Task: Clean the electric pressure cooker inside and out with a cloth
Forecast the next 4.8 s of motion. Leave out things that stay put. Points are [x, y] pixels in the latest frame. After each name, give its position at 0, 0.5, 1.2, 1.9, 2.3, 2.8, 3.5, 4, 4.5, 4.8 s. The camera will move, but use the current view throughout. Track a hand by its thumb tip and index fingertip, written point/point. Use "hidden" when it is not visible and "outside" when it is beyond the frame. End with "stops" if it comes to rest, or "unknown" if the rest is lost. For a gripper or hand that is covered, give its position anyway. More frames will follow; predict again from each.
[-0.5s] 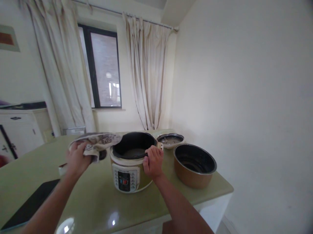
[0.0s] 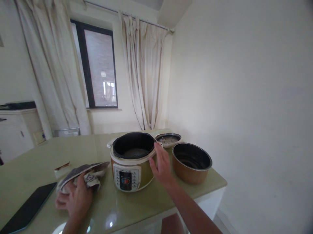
copper-colored inner pot: [192, 163] [195, 167] [141, 123] [134, 141] [136, 144] [137, 147] stops
pressure cooker lid: [168, 140] [168, 140] [168, 140] [168, 140] [168, 140] [168, 140] [176, 126] [155, 114] [142, 117] [140, 124]
gray and white patterned cloth: [91, 161] [86, 180] [82, 181] stops
right hand: [154, 158]/[156, 145] [191, 175]/[192, 174] [147, 127]/[155, 127] [136, 153]/[142, 149] [135, 167]/[137, 156] [175, 137]/[174, 143] [187, 129]/[187, 130] [170, 111]/[171, 115] [157, 113]/[158, 110] [158, 119]/[158, 115]

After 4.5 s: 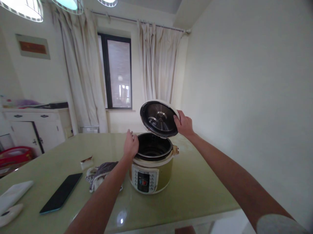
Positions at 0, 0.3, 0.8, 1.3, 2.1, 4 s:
pressure cooker lid: [160, 119] [158, 126] [154, 132] [159, 144] [156, 144] [151, 146]
left hand: [135, 134]/[130, 129] [139, 133]/[132, 126] [136, 133]/[136, 134] [141, 138]/[137, 130] [138, 140]/[138, 131] unknown
right hand: [174, 116]/[175, 113] [175, 122]/[175, 118] [174, 135]/[172, 126] [181, 149]/[175, 137] [162, 136]/[156, 122] [145, 137]/[149, 132]

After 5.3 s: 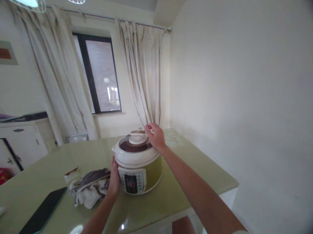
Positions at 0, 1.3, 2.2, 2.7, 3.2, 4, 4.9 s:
gold and white pressure cooker body: [139, 171] [166, 146] stops
pressure cooker lid: [137, 146] [166, 128] stops
left hand: [112, 162]/[114, 154] [165, 156]/[151, 147] [155, 167]/[156, 166] [154, 164]/[155, 167] stops
right hand: [147, 128]/[145, 127] [180, 152]/[181, 149] [181, 161]/[180, 160] [181, 161]/[180, 160] [181, 161]/[179, 160] [182, 160]/[179, 159] [183, 154]/[181, 157]

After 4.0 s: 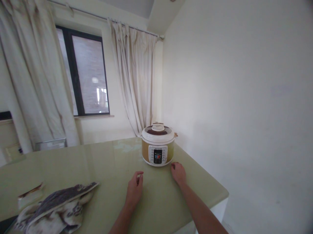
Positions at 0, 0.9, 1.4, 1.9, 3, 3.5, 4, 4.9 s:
gold and white pressure cooker body: [158, 150] [158, 150] [158, 150] [157, 152] [151, 156] [155, 149] stops
pressure cooker lid: [158, 133] [158, 133] [158, 133] [157, 133] [150, 131] stops
gray and white patterned cloth: [58, 209] [58, 209] [58, 209] [58, 209] [85, 195] [113, 164] [137, 137] [135, 130]
left hand: [143, 174]/[144, 174] [143, 171]/[143, 174] [133, 134]/[138, 135] [133, 133]/[137, 133] [118, 172]/[111, 165] unknown
right hand: [173, 166]/[171, 165] [174, 160]/[172, 163] [179, 130]/[177, 135] [180, 133]/[176, 135] [170, 150]/[167, 146] [159, 159]/[158, 148] [142, 138]/[143, 128] [131, 125]/[131, 120]

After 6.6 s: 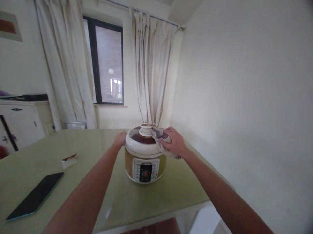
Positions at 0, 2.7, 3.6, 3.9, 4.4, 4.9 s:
gray and white patterned cloth: [165, 142] [143, 159] [166, 131] [167, 134] [164, 130] [167, 156]
right hand: [160, 139]/[159, 133] [135, 174]/[137, 163] [158, 124]/[160, 124] [161, 130]/[163, 129] [160, 123]/[164, 124] [163, 155]/[164, 153]

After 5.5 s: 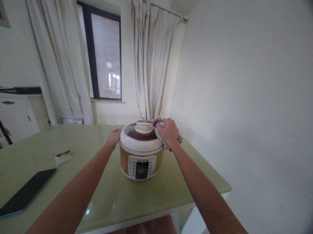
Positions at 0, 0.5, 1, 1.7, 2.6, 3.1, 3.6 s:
gray and white patterned cloth: [166, 133] [129, 145] [165, 145] [134, 159] [142, 157] [168, 156] [150, 159]
left hand: [123, 130]/[125, 131] [125, 131]/[121, 137] [125, 128]/[126, 130] unknown
right hand: [158, 123]/[160, 124] [107, 156]/[108, 155] [162, 143]/[161, 142] [114, 169]/[117, 162] [124, 159]/[128, 157] [159, 152]/[159, 152] [137, 160]/[142, 158]

